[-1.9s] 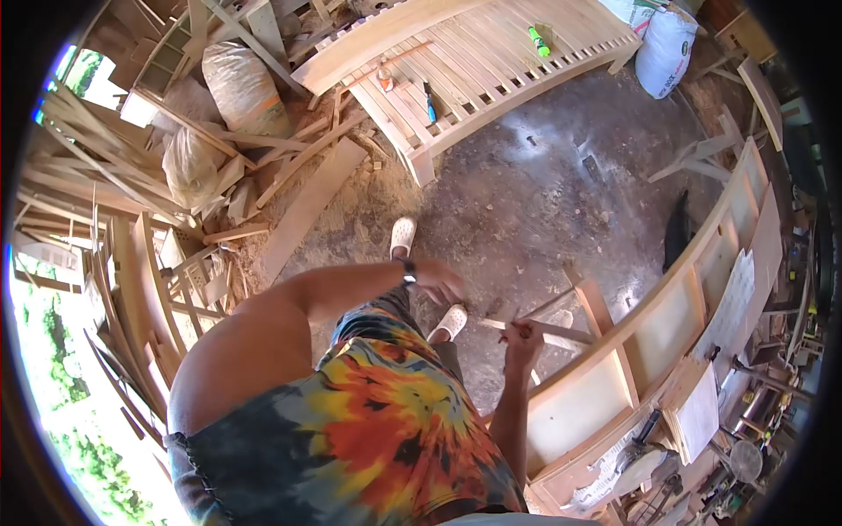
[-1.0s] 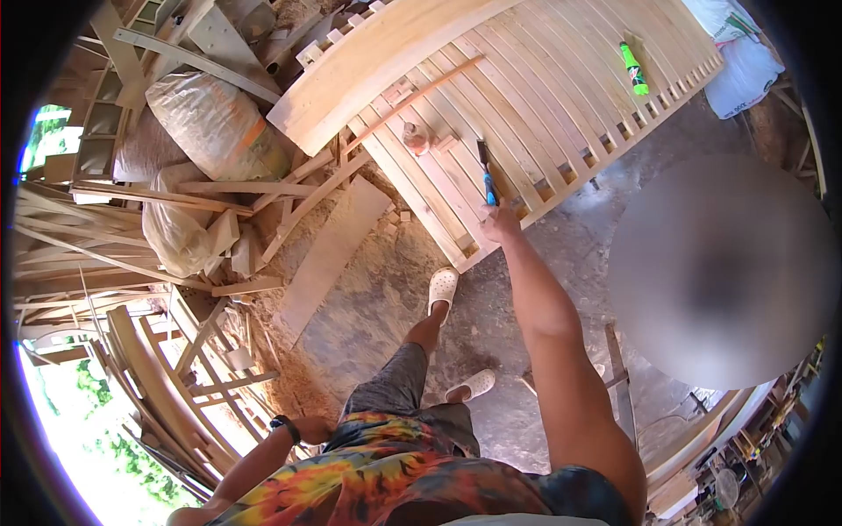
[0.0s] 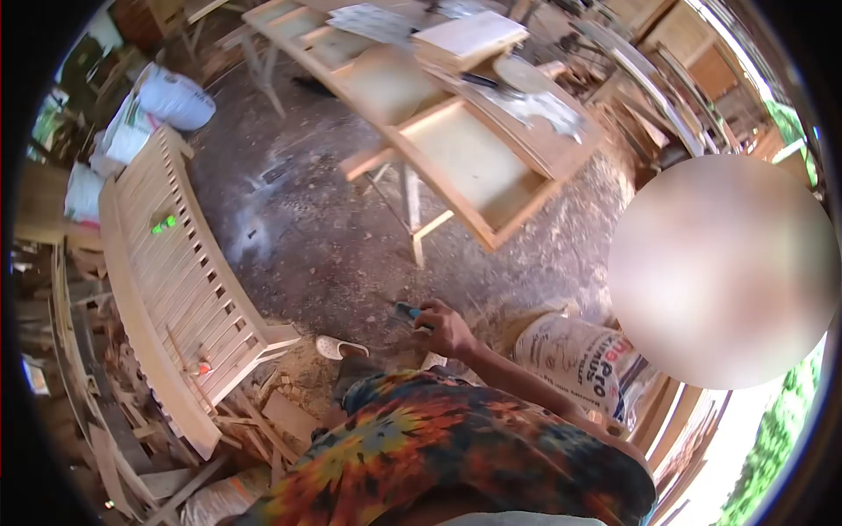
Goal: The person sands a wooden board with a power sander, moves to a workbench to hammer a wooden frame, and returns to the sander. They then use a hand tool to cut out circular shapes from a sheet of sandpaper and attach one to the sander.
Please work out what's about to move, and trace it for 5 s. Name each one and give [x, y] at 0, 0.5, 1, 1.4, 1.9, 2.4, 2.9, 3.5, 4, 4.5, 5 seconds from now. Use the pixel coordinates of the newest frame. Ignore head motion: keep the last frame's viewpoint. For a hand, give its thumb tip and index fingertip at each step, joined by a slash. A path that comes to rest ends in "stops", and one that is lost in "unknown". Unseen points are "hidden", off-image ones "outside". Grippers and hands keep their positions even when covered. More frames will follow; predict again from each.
chisel with blue and black handle: [410, 313] [646, 292] [665, 208] [651, 163] [619, 80] [560, 62] [538, 62] [582, 102] [629, 160] [651, 197] [647, 204]
left hand: [345, 406]/[346, 405] [467, 321]/[460, 317] [588, 184]/[584, 182] [583, 132]/[577, 131] [575, 126]/[563, 119] [571, 110]/[558, 107] [606, 73]/[598, 73] [702, 94]/[697, 92] [735, 152]/[730, 150] [687, 198]/[683, 200] [653, 203]/[651, 205]
right hand: [416, 334]/[419, 327] [665, 305]/[669, 290] [662, 211]/[655, 208] [648, 166]/[643, 167] [613, 84]/[614, 87] [564, 71]/[569, 74] [556, 74]/[557, 72] [605, 115]/[604, 111] [649, 171]/[647, 164] [669, 203]/[667, 196] [665, 212]/[664, 205]

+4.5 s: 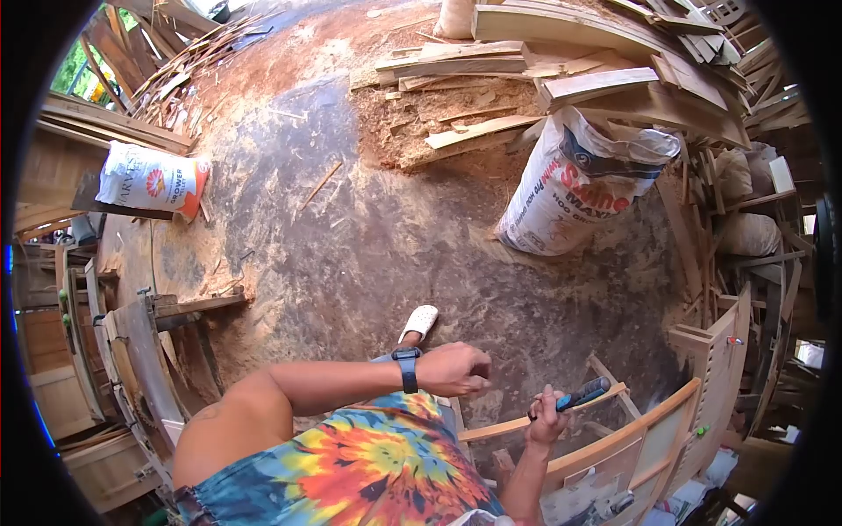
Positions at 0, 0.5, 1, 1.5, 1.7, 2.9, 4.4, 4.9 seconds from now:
chisel with blue and black handle: [567, 401] [564, 382] [579, 435] outside outside [616, 499] [607, 506] [606, 511]
left hand: [484, 387]/[480, 379] [430, 358]/[428, 352] [459, 367]/[458, 362] [538, 461]/[543, 457] [555, 502]/[562, 500] [564, 503]/[582, 493] [575, 495]/[580, 495] [575, 499]/[574, 498]
right hand: [550, 388]/[544, 401] [548, 369]/[545, 382] [567, 421]/[562, 436] outside [595, 522]/[581, 523] [615, 489]/[602, 493] [607, 500]/[594, 503] [612, 504]/[599, 508]

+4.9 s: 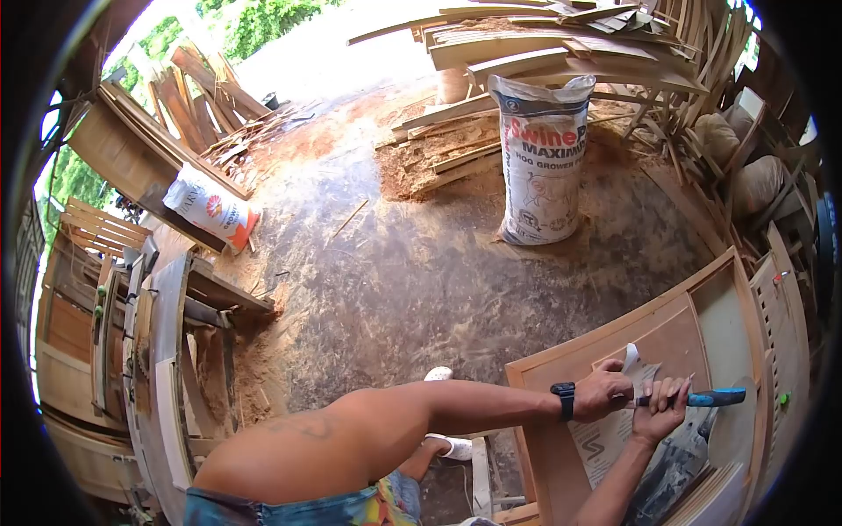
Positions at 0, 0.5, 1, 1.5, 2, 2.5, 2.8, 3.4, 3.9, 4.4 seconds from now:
chisel with blue and black handle: [689, 398] [699, 382] [697, 376] [691, 373] [689, 374] [692, 376] [688, 382] [686, 391] stops
right hand: [692, 379]/[674, 396] [689, 370]/[671, 386] [690, 363]/[673, 384] [685, 361]/[669, 386] [683, 361]/[668, 384] [682, 365]/[668, 386] [682, 368]/[667, 387] [682, 375]/[668, 394] stops

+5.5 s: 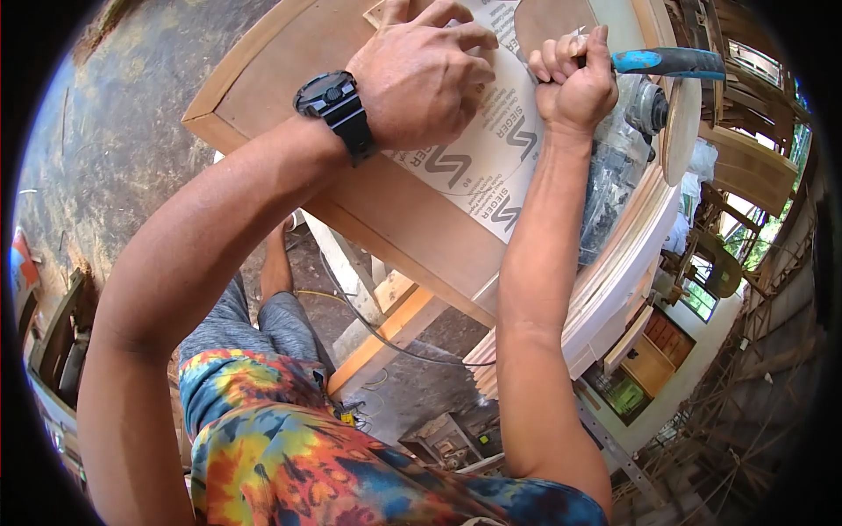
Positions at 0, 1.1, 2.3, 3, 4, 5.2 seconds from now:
chisel with blue and black handle: [624, 62] [619, 70] [622, 96] [621, 113] [619, 138] [613, 166]
right hand: [606, 29]/[581, 54] [601, 38]/[574, 63] [608, 62]/[576, 87] [611, 79]/[578, 100] [612, 107]/[580, 120] [607, 134]/[577, 145]

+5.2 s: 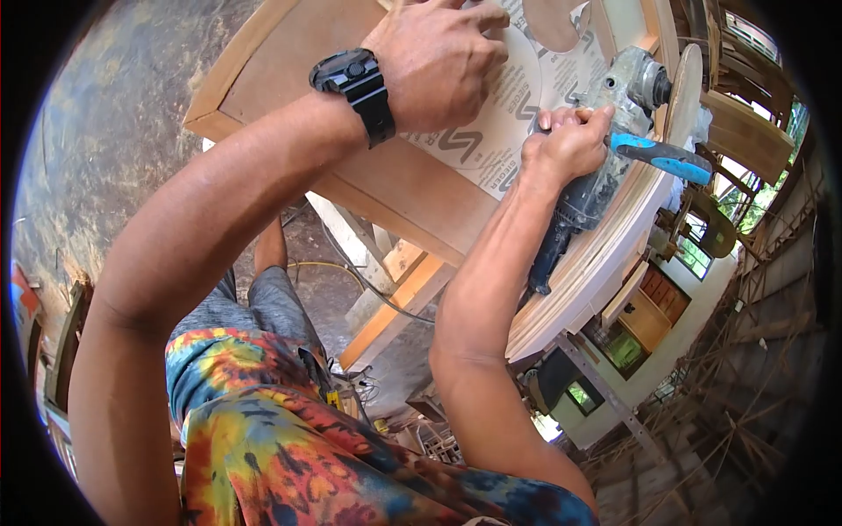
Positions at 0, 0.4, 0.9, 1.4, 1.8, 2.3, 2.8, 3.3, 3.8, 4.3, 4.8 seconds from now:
chisel with blue and black handle: [617, 142] [610, 165] [611, 166] [612, 179] [619, 172] [613, 175] [605, 180] [597, 192] [579, 210] [572, 216] [562, 226]
left hand: [477, 77]/[487, 65] [481, 81]/[490, 66] [485, 96]/[502, 77] [488, 95]/[519, 71] [506, 107]/[535, 100] [500, 123]/[544, 121] [502, 121]/[548, 109] [501, 129]/[548, 116] [496, 141]/[549, 111] [503, 142]/[560, 107] [517, 143]/[556, 107]
right hand: [612, 111]/[582, 120] [608, 132]/[575, 142] [608, 136]/[580, 138] [620, 155]/[580, 154] [626, 149]/[587, 157] [622, 152]/[585, 157] [614, 148]/[577, 159] [610, 166]/[571, 168] [595, 183]/[563, 183] [589, 191]/[554, 187] [583, 203]/[546, 197]

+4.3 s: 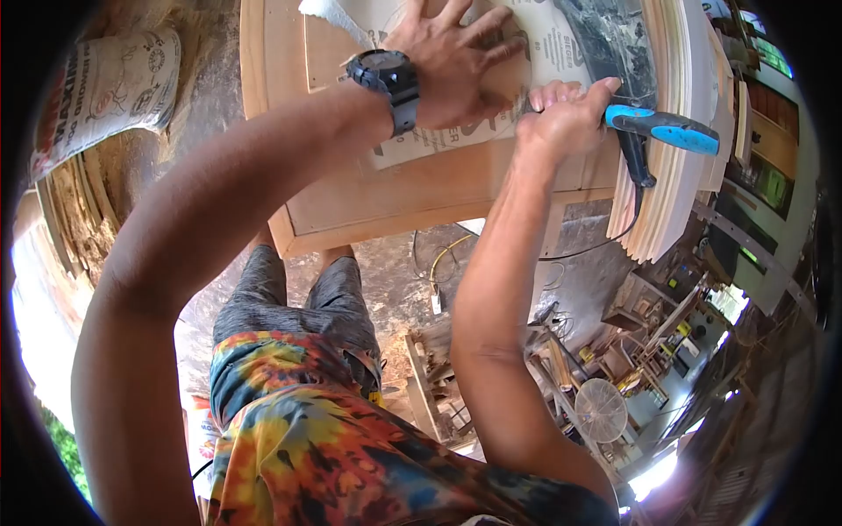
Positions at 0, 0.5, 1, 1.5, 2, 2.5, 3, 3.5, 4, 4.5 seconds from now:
chisel with blue and black handle: [616, 116] [610, 132] [604, 143] [597, 159] [588, 177] [607, 234] [557, 230] [573, 162] [571, 119] [605, 119]
sandpaper sheet with printed white backing: [482, 60] [482, 60] [482, 60] [482, 60] [482, 60] [482, 60] [482, 60] [482, 60] [497, 31] [498, 26]
left hand: [507, 93]/[527, 24] [515, 92]/[524, 27] [515, 91]/[521, 23] [506, 87]/[517, 19] [510, 87]/[520, 31] [500, 131]/[526, 49] [494, 151]/[562, 92] [509, 154]/[556, 129] [515, 133]/[536, 121] [508, 136]/[567, 108]
right hand: [616, 81]/[583, 98] [618, 96]/[580, 113] [613, 108]/[576, 122] [599, 131]/[568, 139] [589, 142]/[569, 141] [609, 192]/[572, 212] [539, 199]/[519, 201] [541, 141]/[532, 137] [555, 116]/[554, 101] [586, 101]/[569, 89]

